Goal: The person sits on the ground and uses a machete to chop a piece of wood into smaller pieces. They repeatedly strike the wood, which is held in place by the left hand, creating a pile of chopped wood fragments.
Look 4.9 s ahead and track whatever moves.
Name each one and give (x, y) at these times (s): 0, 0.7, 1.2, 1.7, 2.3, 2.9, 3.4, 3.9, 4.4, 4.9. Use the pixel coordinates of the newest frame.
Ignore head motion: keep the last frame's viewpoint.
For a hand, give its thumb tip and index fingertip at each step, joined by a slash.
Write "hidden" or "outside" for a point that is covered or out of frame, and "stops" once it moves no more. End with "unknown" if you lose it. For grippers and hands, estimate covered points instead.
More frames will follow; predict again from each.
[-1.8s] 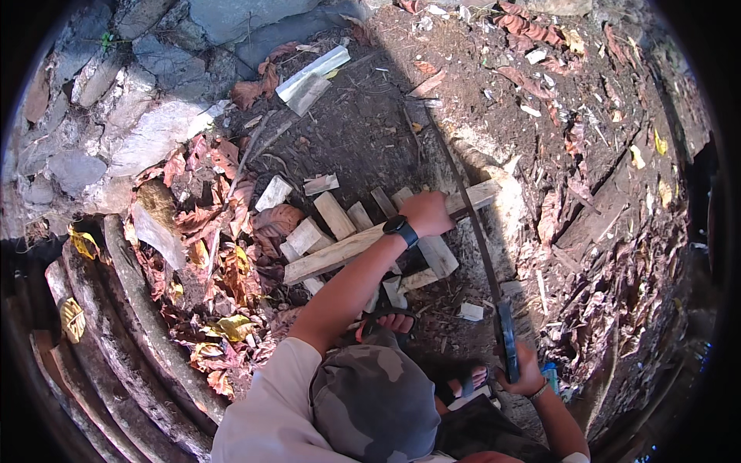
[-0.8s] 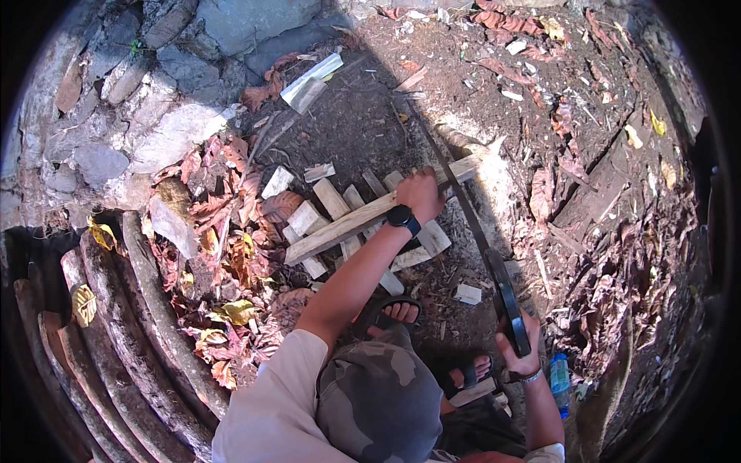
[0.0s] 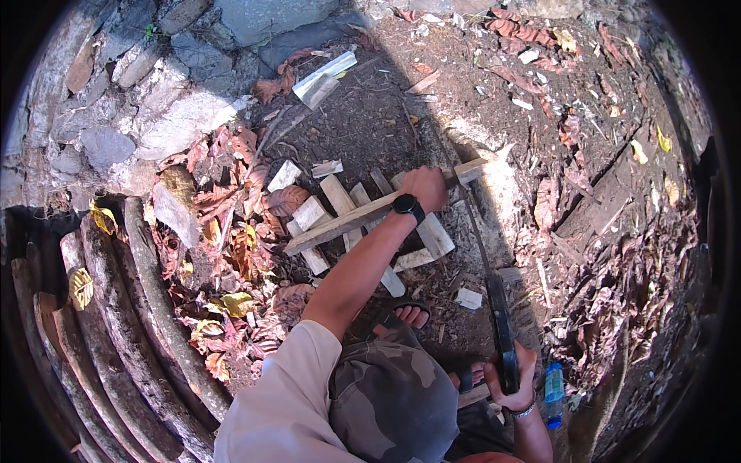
machete with black handle: (483, 255) (489, 264) (487, 262) (485, 268) (485, 267) (475, 263) (474, 263) (477, 265) (479, 270) (479, 275)
right hand: (488, 364)/(499, 361) (498, 368)/(508, 366) (491, 363)/(498, 362) (483, 376)/(491, 370) (482, 375)/(493, 370) (480, 362)/(488, 356) (477, 373)/(488, 369) (486, 378)/(497, 376) (484, 373)/(495, 371) (479, 379)/(489, 373)

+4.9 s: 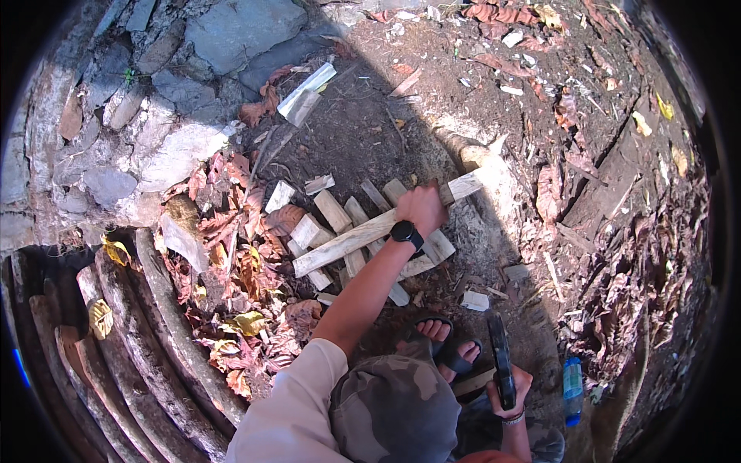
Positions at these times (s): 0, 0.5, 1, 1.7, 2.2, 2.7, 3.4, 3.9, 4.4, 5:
machete with black handle: (483, 278) (476, 260) (468, 247) (524, 258) (522, 281) (504, 277) (501, 276) (506, 260) stops
long pale wooden slat: (387, 223) (388, 222) (368, 233) (355, 234) (355, 222) (312, 216) (322, 228) (322, 228) (323, 220) (253, 288)
short wood offcut: hidden hidden (468, 202) (468, 202) (468, 202) (468, 202) (443, 202) (404, 235) stops
left hand: (437, 202)/(428, 193) (440, 207)/(433, 194) (444, 214)/(438, 203) (413, 213)/(405, 186) (370, 226)/(362, 195) (320, 216)/(303, 191) (445, 208)/(434, 177) (409, 253)/(401, 213) (329, 226)/(321, 200) (243, 267)/(230, 255)
right hand: (487, 384)/(498, 378) (480, 366)/(490, 362) (473, 349)/(480, 347) (503, 388)/(515, 381) (500, 389)/(510, 385) (491, 393)/(504, 384) (499, 384)/(507, 379) (503, 380)/(510, 375) stops

